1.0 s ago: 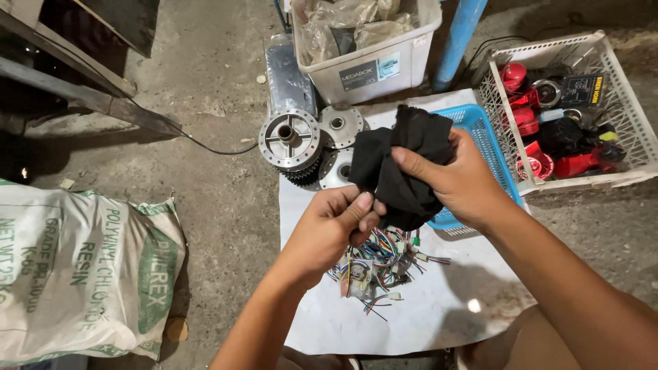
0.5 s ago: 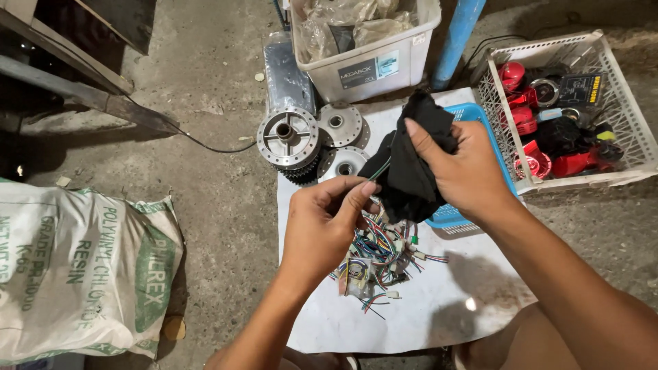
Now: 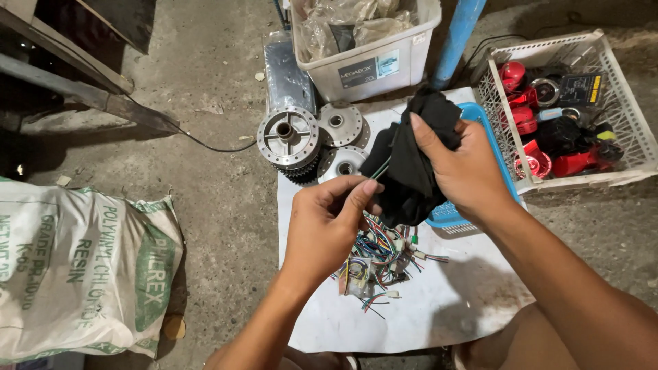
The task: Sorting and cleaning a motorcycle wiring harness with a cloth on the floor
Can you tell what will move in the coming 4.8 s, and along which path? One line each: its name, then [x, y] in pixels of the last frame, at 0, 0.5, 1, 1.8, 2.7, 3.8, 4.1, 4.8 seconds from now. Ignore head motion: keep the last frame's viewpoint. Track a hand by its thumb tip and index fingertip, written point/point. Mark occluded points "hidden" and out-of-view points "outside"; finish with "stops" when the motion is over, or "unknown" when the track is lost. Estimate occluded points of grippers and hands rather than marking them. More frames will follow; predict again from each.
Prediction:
black cloth: [412, 161] [384, 188] [371, 222] [359, 252] [372, 217] [370, 215] [352, 248] [358, 237]
small wiring harness with black connector: [377, 174] [362, 172] [346, 169] [231, 134] [324, 162] [327, 168] [268, 145] [329, 166]
left hand: [371, 184]/[380, 191] [366, 179]/[371, 169] [358, 180]/[359, 166] [230, 137]/[232, 125] [337, 175]/[330, 154] [340, 181]/[333, 155] [282, 156]/[274, 136] [344, 178]/[338, 156]
right hand: [415, 119]/[411, 133] [377, 149]/[379, 163] [355, 192]/[364, 204] [342, 248]/[350, 249] [355, 206]/[359, 209] [352, 210]/[359, 212] [341, 248]/[346, 248] [345, 218]/[358, 236]

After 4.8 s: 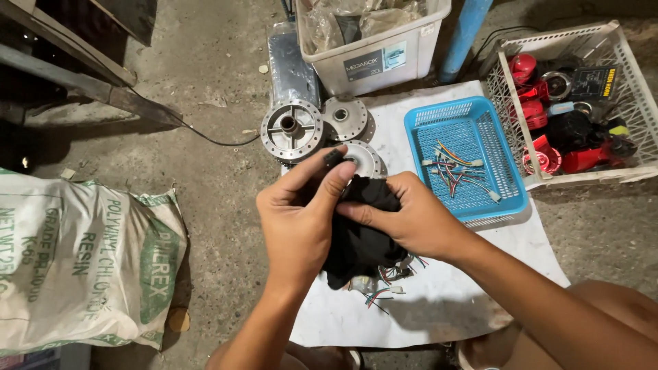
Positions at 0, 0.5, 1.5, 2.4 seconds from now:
black cloth: [362, 232] [359, 228] [362, 242] [398, 163]
small wiring harness with black connector: [333, 159] [320, 155] [309, 149] hidden
left hand: [348, 172]/[342, 150] [337, 166]/[325, 144] [317, 157]/[313, 135] [368, 186]/[370, 177]
right hand: [349, 212]/[362, 231] [349, 214]/[361, 227] [343, 236]/[351, 246] [374, 172]/[385, 169]

